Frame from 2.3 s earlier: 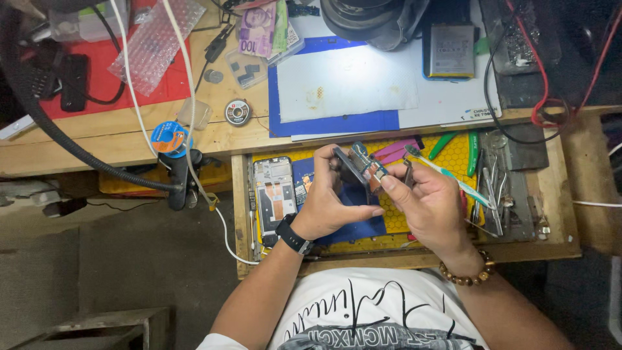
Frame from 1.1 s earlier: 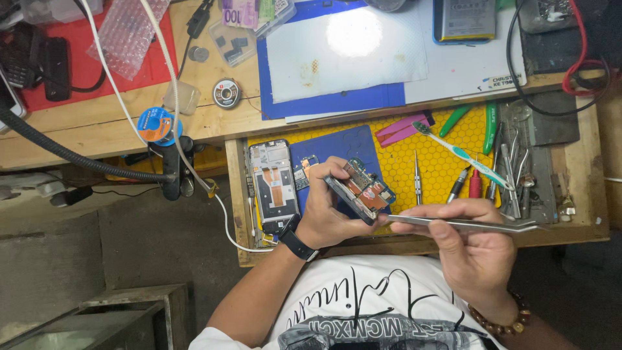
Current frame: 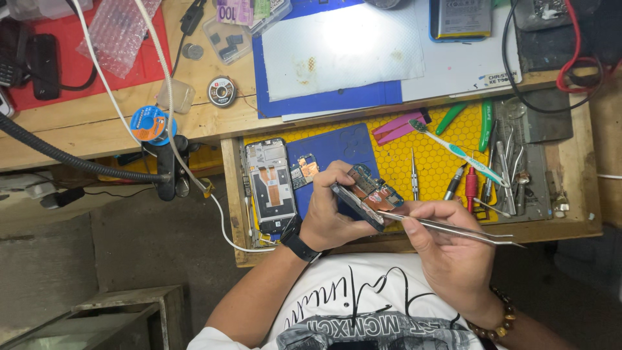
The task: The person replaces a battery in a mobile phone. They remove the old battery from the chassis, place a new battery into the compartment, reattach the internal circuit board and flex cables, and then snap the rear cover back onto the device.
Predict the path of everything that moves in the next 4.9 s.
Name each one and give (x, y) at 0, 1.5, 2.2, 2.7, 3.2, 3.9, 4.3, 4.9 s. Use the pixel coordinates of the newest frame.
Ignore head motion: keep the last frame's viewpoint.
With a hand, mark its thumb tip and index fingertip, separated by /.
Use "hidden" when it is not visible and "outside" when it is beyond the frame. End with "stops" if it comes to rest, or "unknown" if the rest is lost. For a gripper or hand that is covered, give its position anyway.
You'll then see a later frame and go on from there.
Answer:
opened black smartphone with exposed circuit board: (363, 201) (364, 196) (366, 197) (359, 192) (352, 188) (355, 188) stops
curved metal tweezers: (451, 229) (452, 231) (450, 226) (445, 218) (435, 203) (435, 184) (433, 182) (438, 178)
left hand: (386, 220)/(348, 180) (382, 224)/(345, 161) (383, 221)/(353, 159) (380, 217)/(346, 156) (378, 212)/(336, 154) (380, 207)/(340, 151) stops
right hand: (411, 226)/(415, 214) (411, 223)/(409, 212) (412, 218)/(411, 209) (406, 212)/(405, 201) (400, 203)/(398, 194) (403, 187)/(400, 183) (403, 185)/(398, 179) (406, 183)/(402, 177)

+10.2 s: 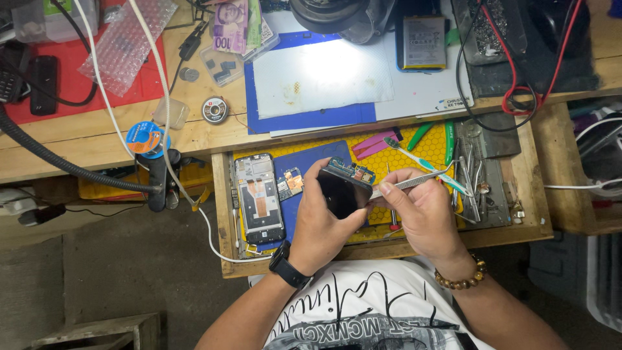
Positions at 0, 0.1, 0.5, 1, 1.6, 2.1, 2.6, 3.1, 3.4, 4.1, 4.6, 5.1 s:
opened black smartphone with exposed circuit board: (343, 191) (343, 191) (343, 190) (345, 191) (334, 196) (309, 197) (296, 216) (301, 217) (308, 211) (315, 200) stops
curved metal tweezers: (412, 182) (412, 182) (411, 182) (413, 182) (434, 201) (424, 227) (445, 221) (434, 225) (425, 227) (387, 265) (376, 271) (371, 272)
left hand: (365, 210)/(328, 159) (365, 210)/(328, 159) (364, 210)/(328, 159) (365, 210)/(328, 159) (360, 218)/(324, 164) (331, 224)/(305, 164) (279, 217)/(304, 163) (287, 215)/(311, 161) (303, 208)/(311, 160) (341, 227)/(312, 167) stops
right hand: (386, 187)/(380, 184) (386, 188)/(380, 185) (386, 188)/(382, 184) (386, 188)/(382, 184) (403, 204)/(399, 199) (438, 230)/(420, 209) (438, 222)/(422, 215) (421, 226)/(410, 208) (407, 227)/(403, 210) (365, 258)/(368, 240) (358, 263)/(355, 245) (355, 262)/(351, 246)

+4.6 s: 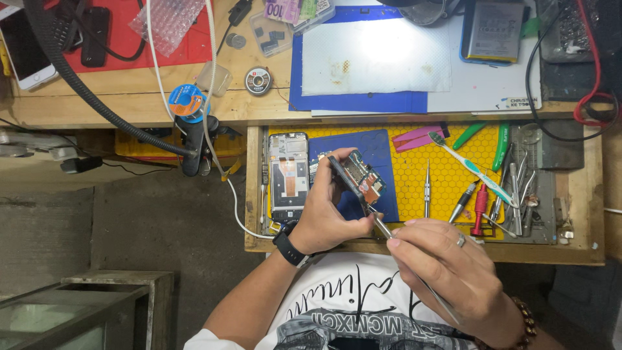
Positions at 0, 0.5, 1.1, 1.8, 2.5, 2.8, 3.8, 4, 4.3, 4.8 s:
curved metal tweezers: (415, 269) (409, 270) (409, 270) (410, 269) (410, 267) (410, 267) (411, 267) (411, 268) (413, 268) (489, 236)
left hand: (378, 219)/(355, 152) (377, 218)/(355, 152) (376, 218)/(356, 152) (376, 216)/(356, 151) (378, 215)/(356, 150) (378, 215)/(357, 151) (378, 215)/(357, 150) (378, 215)/(358, 150) (378, 215)/(358, 150) (385, 208)/(357, 146)
right hand: (395, 258)/(396, 239) (391, 257)/(392, 240) (391, 253)/(392, 236) (390, 253)/(391, 234) (390, 252)/(393, 234) (391, 250)/(393, 234) (391, 251)/(394, 234) (393, 250)/(394, 233) (393, 250)/(395, 233) (453, 216)/(455, 216)

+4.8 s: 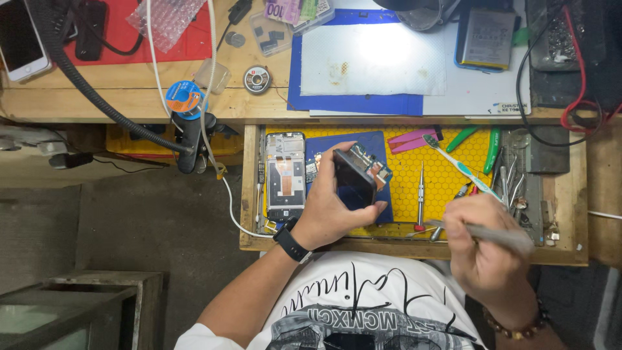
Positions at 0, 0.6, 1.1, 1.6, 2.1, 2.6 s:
opened black smartphone with exposed circuit board: (357, 181) (358, 165) (357, 148) (360, 149) (370, 130) (370, 130)
curved metal tweezers: (481, 233) (413, 183) (410, 180) (406, 176) stops
left hand: (382, 207)/(355, 146) (388, 180)/(345, 127) (390, 161)/(341, 108) (366, 147)/(342, 100) (335, 103)/(360, 94) (340, 113)/(359, 101)
right hand: (448, 214)/(450, 214) (412, 191)/(415, 178) (384, 190)/(386, 175) (387, 176)/(386, 161) (393, 153)/(392, 143) (393, 153)/(393, 140)

